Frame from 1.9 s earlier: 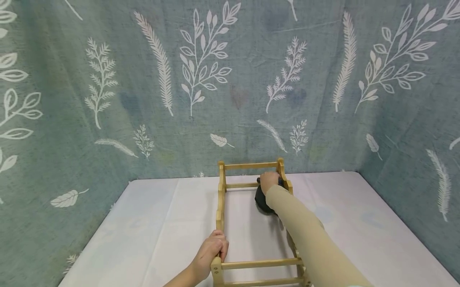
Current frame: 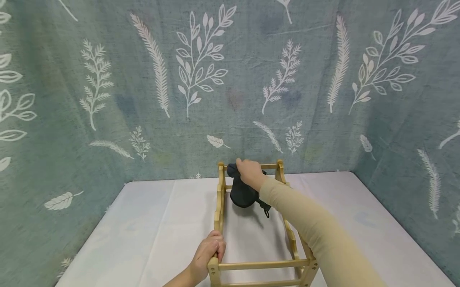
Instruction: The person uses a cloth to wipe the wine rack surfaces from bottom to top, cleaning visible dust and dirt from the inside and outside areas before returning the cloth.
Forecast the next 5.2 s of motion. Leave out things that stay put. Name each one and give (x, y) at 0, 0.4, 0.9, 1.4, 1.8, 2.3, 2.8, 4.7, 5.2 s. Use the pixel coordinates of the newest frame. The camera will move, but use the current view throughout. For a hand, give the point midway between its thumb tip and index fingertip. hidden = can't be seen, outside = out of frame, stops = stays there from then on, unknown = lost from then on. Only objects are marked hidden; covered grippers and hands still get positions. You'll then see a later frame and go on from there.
wooden wine rack: (256, 228) (256, 228) (257, 229) (258, 229) (257, 229) (258, 229) (257, 229) (252, 212) (251, 210)
dark gray and green cleaning cloth: (244, 189) (263, 183) (278, 162) (307, 188) (306, 196) (307, 199) (308, 199) hidden (330, 204)
left hand: (209, 249) (209, 249) (210, 249) (210, 249) (210, 249) (216, 254) (215, 262) (221, 234) (225, 242)
right hand: (235, 170) (252, 163) (270, 145) (286, 171) (281, 183) stops

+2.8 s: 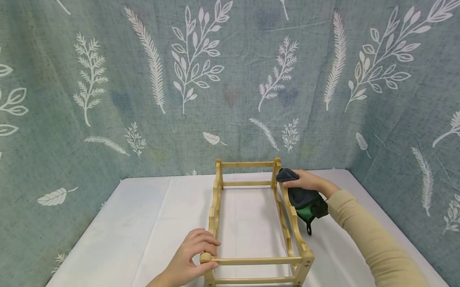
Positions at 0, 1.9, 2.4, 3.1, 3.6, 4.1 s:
wooden wine rack: (252, 226) (247, 209) (246, 207) (251, 198) (249, 201) (247, 200)
dark gray and green cleaning cloth: (303, 197) hidden (325, 202) (327, 224) (326, 224) (323, 220)
left hand: (209, 258) (215, 231) (219, 239) (192, 208) (190, 211) (189, 212)

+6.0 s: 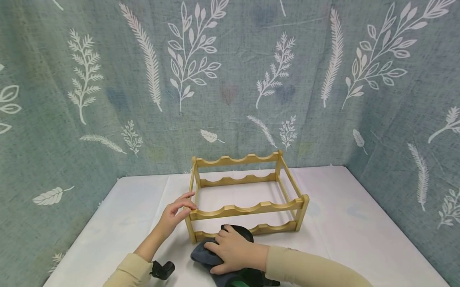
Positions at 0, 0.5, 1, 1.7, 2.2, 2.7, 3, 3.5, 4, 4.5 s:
dark gray and green cleaning cloth: (229, 257) (226, 256) (253, 253) (320, 254) (253, 255) (252, 255) (286, 255) (321, 255) (333, 227) (328, 229)
right hand: (199, 258) (193, 252) (223, 242) (285, 236) (219, 246) (220, 243) (254, 240) (292, 239) (298, 212) (296, 223)

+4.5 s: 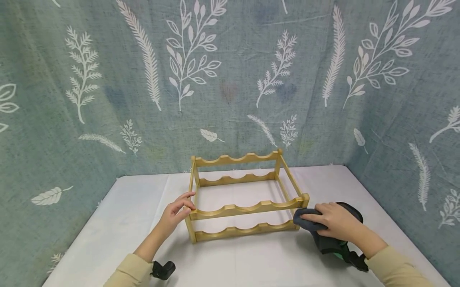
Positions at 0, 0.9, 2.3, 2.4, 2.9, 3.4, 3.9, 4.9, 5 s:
dark gray and green cleaning cloth: (329, 230) (330, 226) (223, 240) (221, 240) (265, 238) (319, 230) (260, 239) (314, 233) (313, 233)
right hand: (297, 224) (301, 218) (196, 229) (192, 228) (235, 223) (291, 211) (233, 222) (284, 213) (285, 213)

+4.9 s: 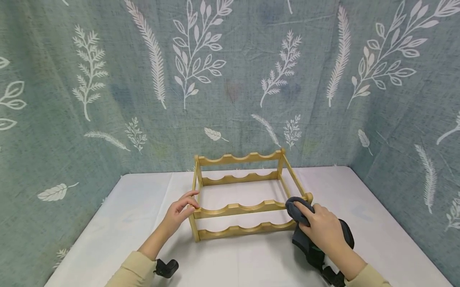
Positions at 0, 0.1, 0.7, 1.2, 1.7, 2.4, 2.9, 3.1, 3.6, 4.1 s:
dark gray and green cleaning cloth: (316, 233) (315, 232) (335, 210) (329, 216) (329, 216) (331, 220) (331, 229) (329, 232) (326, 239) (329, 235)
left hand: (189, 207) (189, 207) (189, 207) (189, 207) (189, 207) (188, 208) (184, 201) (182, 194) (179, 188) (179, 203)
right hand: (287, 212) (288, 212) (313, 188) (304, 193) (304, 194) (304, 199) (305, 210) (303, 215) (297, 222) (302, 217)

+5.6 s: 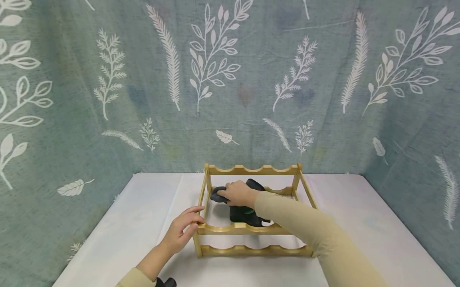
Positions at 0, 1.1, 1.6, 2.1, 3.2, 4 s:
dark gray and green cleaning cloth: (241, 204) (271, 200) (290, 206) (256, 201) (282, 201) (231, 190)
right hand: (214, 197) (248, 197) (274, 194) (229, 196) (260, 194) (211, 179)

